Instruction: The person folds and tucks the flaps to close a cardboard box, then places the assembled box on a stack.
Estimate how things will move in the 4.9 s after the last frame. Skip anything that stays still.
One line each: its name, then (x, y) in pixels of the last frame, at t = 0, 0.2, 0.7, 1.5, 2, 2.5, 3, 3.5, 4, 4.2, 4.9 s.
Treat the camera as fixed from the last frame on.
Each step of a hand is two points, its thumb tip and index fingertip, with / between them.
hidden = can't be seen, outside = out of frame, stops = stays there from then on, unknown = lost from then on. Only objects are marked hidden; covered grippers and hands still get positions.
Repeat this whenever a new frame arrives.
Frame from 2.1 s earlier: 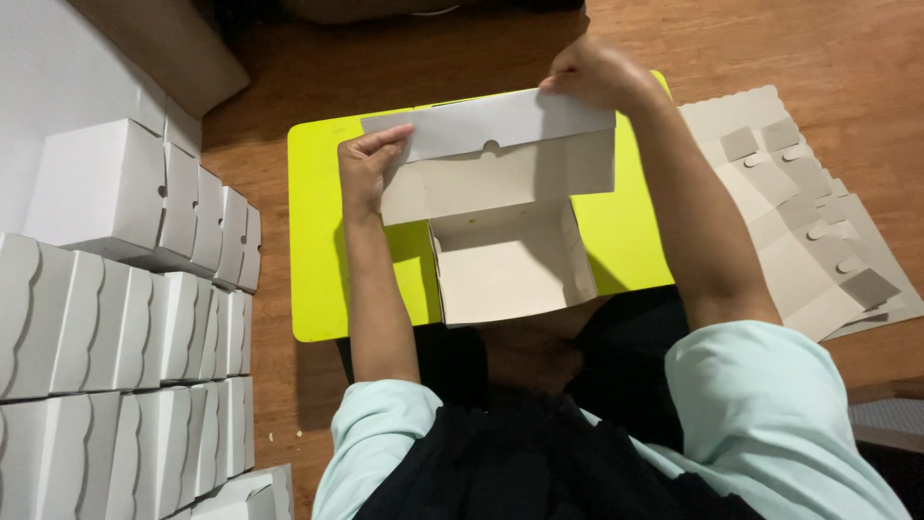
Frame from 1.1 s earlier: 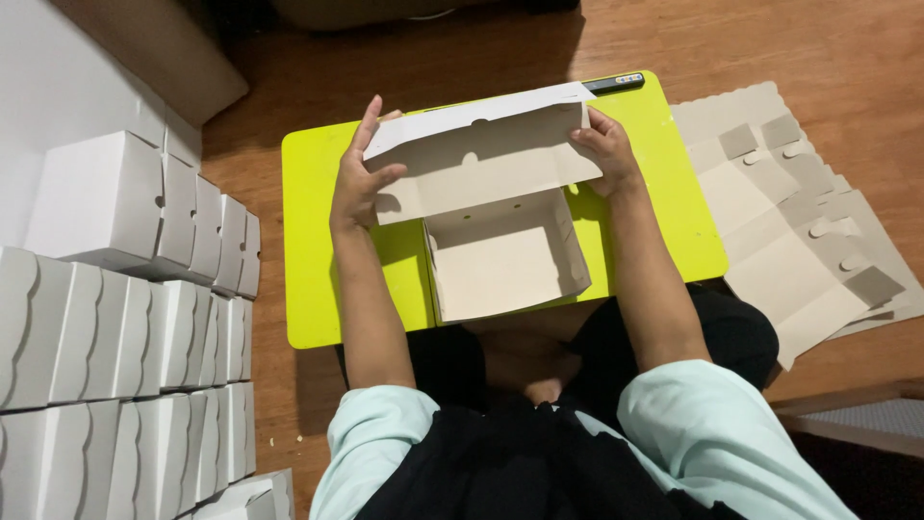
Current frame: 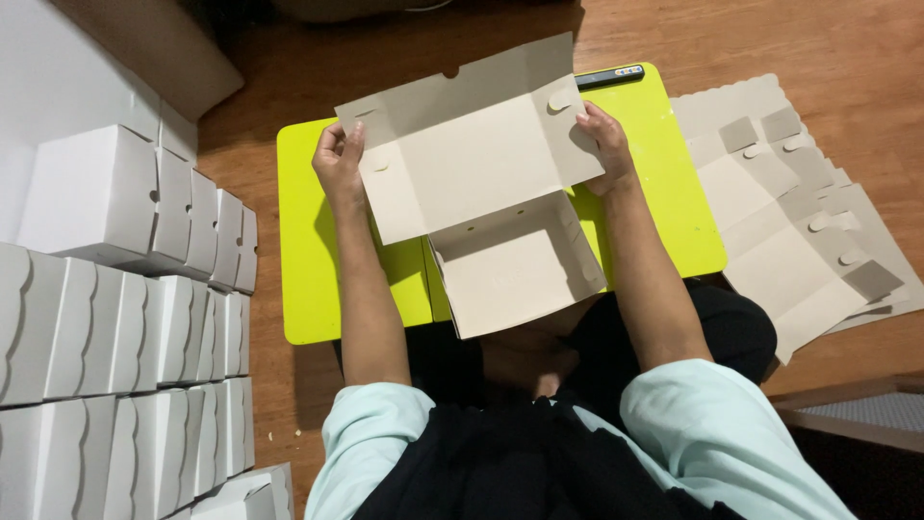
white cardboard box: (494, 205) (492, 203) (498, 208) (504, 216) (504, 218) (500, 222) (499, 221) (499, 221) (504, 218) (504, 220) (509, 239)
left hand: (357, 129)/(353, 125) (359, 126)/(350, 129) (375, 134)/(357, 154) (400, 148)/(409, 139) (405, 163)/(416, 146) (400, 161)/(408, 136) (399, 162)/(405, 137) (398, 157)/(408, 133) (401, 155)/(412, 135) (403, 156)/(414, 134) (416, 150)/(433, 145)
right hand: (580, 115)/(563, 104) (583, 108)/(564, 98) (580, 113)/(576, 96) (579, 120)/(568, 89) (586, 134)/(573, 86) (574, 120)/(570, 99) (570, 127)/(571, 103) (576, 122)/(597, 85) (578, 120)/(596, 85) (582, 130)/(583, 96) (564, 113)/(558, 97)

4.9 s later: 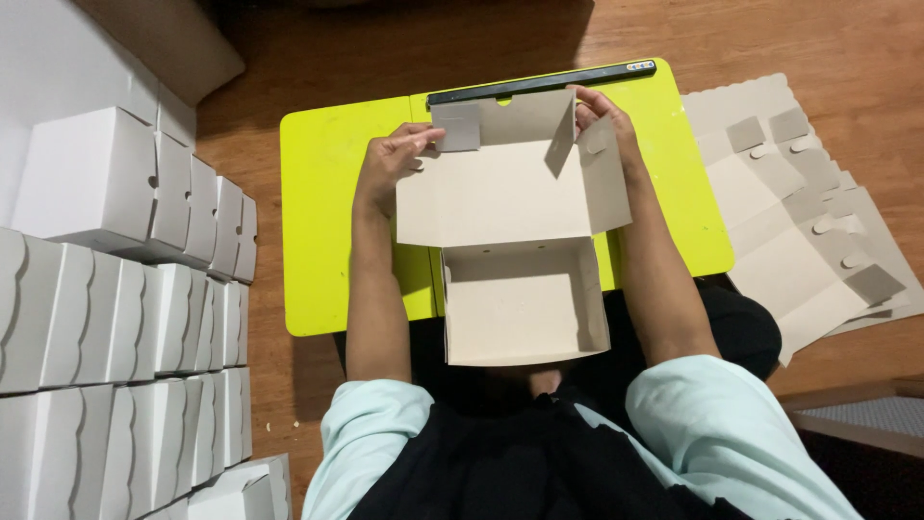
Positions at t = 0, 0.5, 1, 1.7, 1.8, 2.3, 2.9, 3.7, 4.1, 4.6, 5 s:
white cardboard box: (515, 231) (519, 232) (502, 191) (496, 191) (495, 182) (505, 147) (479, 142) (453, 151) (454, 150) (460, 144) (461, 143)
left hand: (426, 139)/(442, 134) (426, 140)/(439, 128) (381, 117)/(375, 100) (444, 122)/(374, 65) (455, 120)/(382, 52) (485, 129)/(465, 83) (479, 198)/(484, 171) (559, 125)/(538, 121) (542, 133)/(538, 141) (538, 143)/(540, 144) (541, 149)/(544, 143)
right hand: (575, 105)/(569, 89) (566, 112)/(571, 120) (591, 113)/(565, 84) (579, 129)/(557, 85) (578, 129)/(561, 84) (599, 106)/(589, 87) (592, 106)/(585, 89) (569, 139)/(566, 123) (559, 133)/(555, 122) (548, 140)/(551, 134) (545, 140)/(547, 137)

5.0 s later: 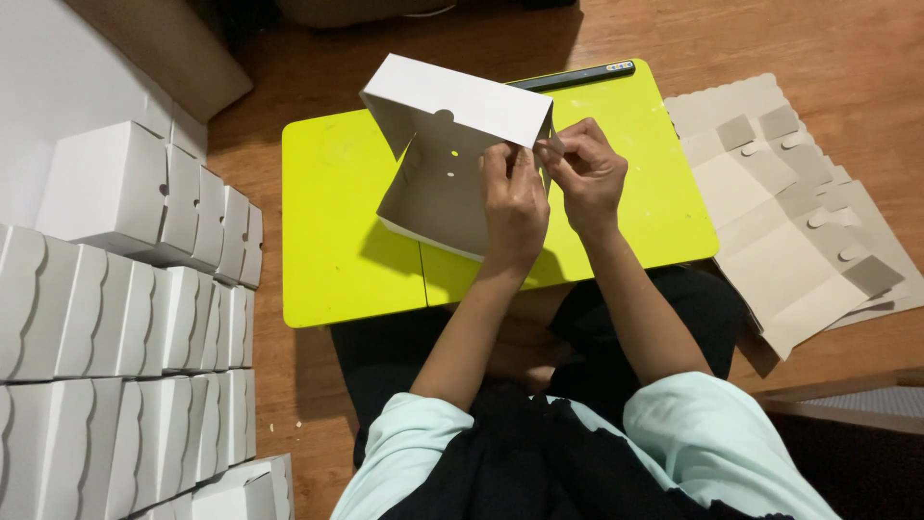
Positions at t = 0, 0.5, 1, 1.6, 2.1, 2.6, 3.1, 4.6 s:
white cardboard box: (453, 153) (454, 154) (452, 150) (440, 161) (455, 168) (481, 184) (493, 183) (516, 170)
left hand: (531, 157)/(533, 150) (534, 159)/(535, 147) (527, 162)/(524, 144) (524, 169)/(519, 143) (534, 196)/(540, 146) (418, 219)/(374, 205) (422, 208)/(412, 208) (455, 211)/(455, 213)
right hand: (534, 148)/(536, 144) (537, 149)/(538, 142) (533, 152)/(549, 136) (527, 157)/(523, 144) (548, 141)/(553, 136) (567, 129)/(564, 130) (458, 239)/(472, 217) (472, 211)/(481, 208)

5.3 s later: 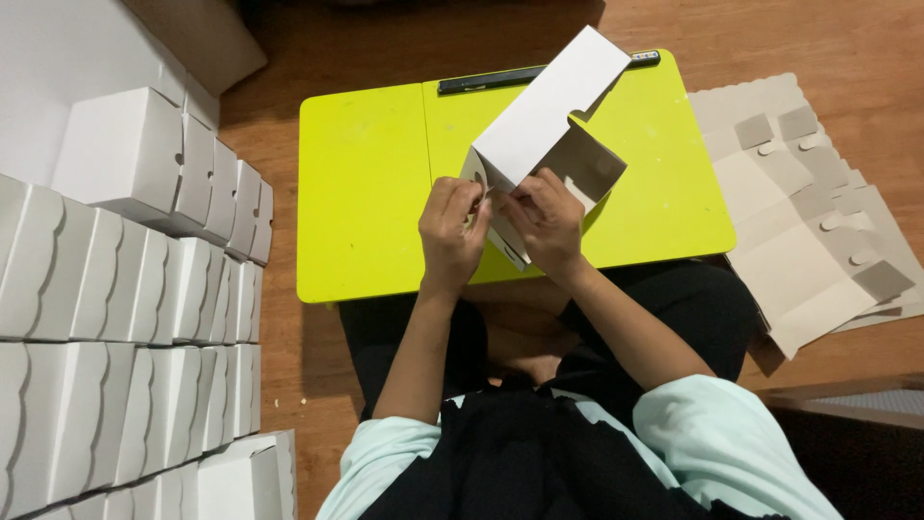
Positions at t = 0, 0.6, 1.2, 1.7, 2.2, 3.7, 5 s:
white cardboard box: (549, 152) (552, 150) (552, 155) (562, 171) (561, 168) (533, 182) (506, 181)
left hand: (488, 193)/(487, 193) (492, 190)/(490, 189) (494, 198)/(494, 194) (485, 191)/(480, 182) (492, 188)/(471, 170) (451, 167)/(443, 159) (438, 169)/(426, 132)
right hand: (501, 195)/(505, 190) (502, 193)/(507, 193) (499, 199)/(504, 193) (496, 207)/(493, 181) (503, 221)/(497, 190) (591, 179)/(599, 142) (581, 156)/(573, 126)

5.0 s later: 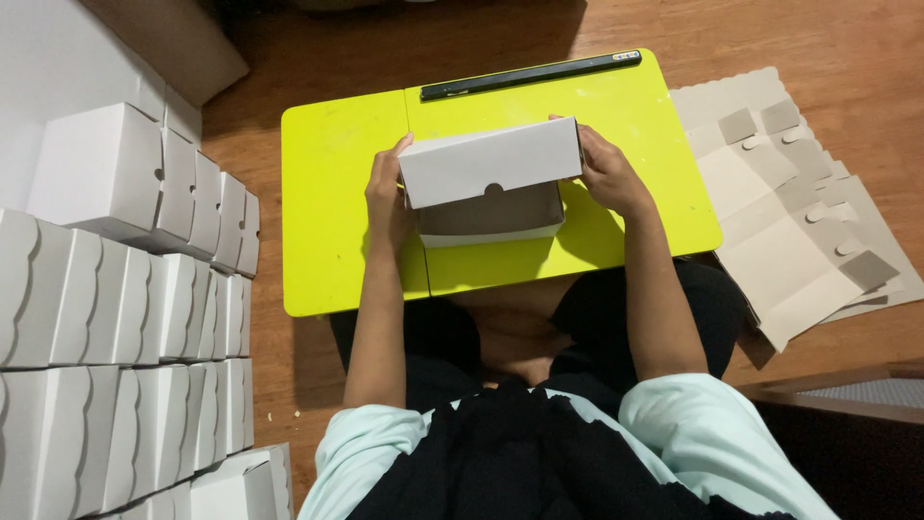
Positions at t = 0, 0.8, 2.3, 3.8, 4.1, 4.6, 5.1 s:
white cardboard box: (489, 182) (489, 185) (489, 187) (482, 174) (484, 163) (496, 145) (498, 130)
left hand: (421, 172)/(407, 135) (410, 173)/(400, 140) (456, 186)/(427, 137) (480, 191)/(453, 153) (466, 171)/(445, 135) (451, 140)/(413, 109) (436, 121)/(420, 89)
right hand: (564, 155)/(555, 125) (566, 155)/(554, 130) (558, 172)/(565, 115) (501, 191)/(501, 155) (518, 165)/(516, 138) (533, 157)/(555, 113) (546, 145)/(582, 94)

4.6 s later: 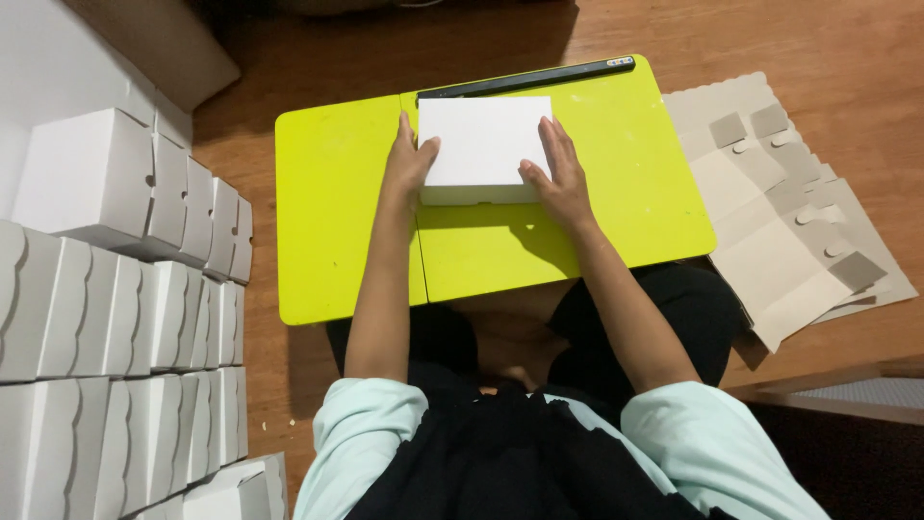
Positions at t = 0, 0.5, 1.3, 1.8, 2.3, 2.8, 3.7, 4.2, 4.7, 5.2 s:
white cardboard box: (485, 149) (487, 133) (476, 123) (474, 125) (480, 121) (481, 122) (492, 106) (485, 99) (481, 113) (467, 115)
left hand: (440, 144)/(403, 114) (424, 126)/(409, 93) (416, 122)/(400, 98) (413, 120)/(401, 98) (401, 123)/(407, 96) (407, 125)/(403, 106) (439, 155)/(421, 103) (440, 145)/(421, 108) (429, 134)/(405, 104) (422, 135)/(396, 109)
right hand: (522, 161)/(543, 117) (534, 148)/(569, 98) (416, 143)/(417, 95) (514, 104)/(532, 54) (533, 105)/(544, 67) (534, 108)/(538, 65) (552, 101)/(551, 70) (545, 106)/(533, 72) (543, 123)/(545, 68) (532, 113)/(547, 71)

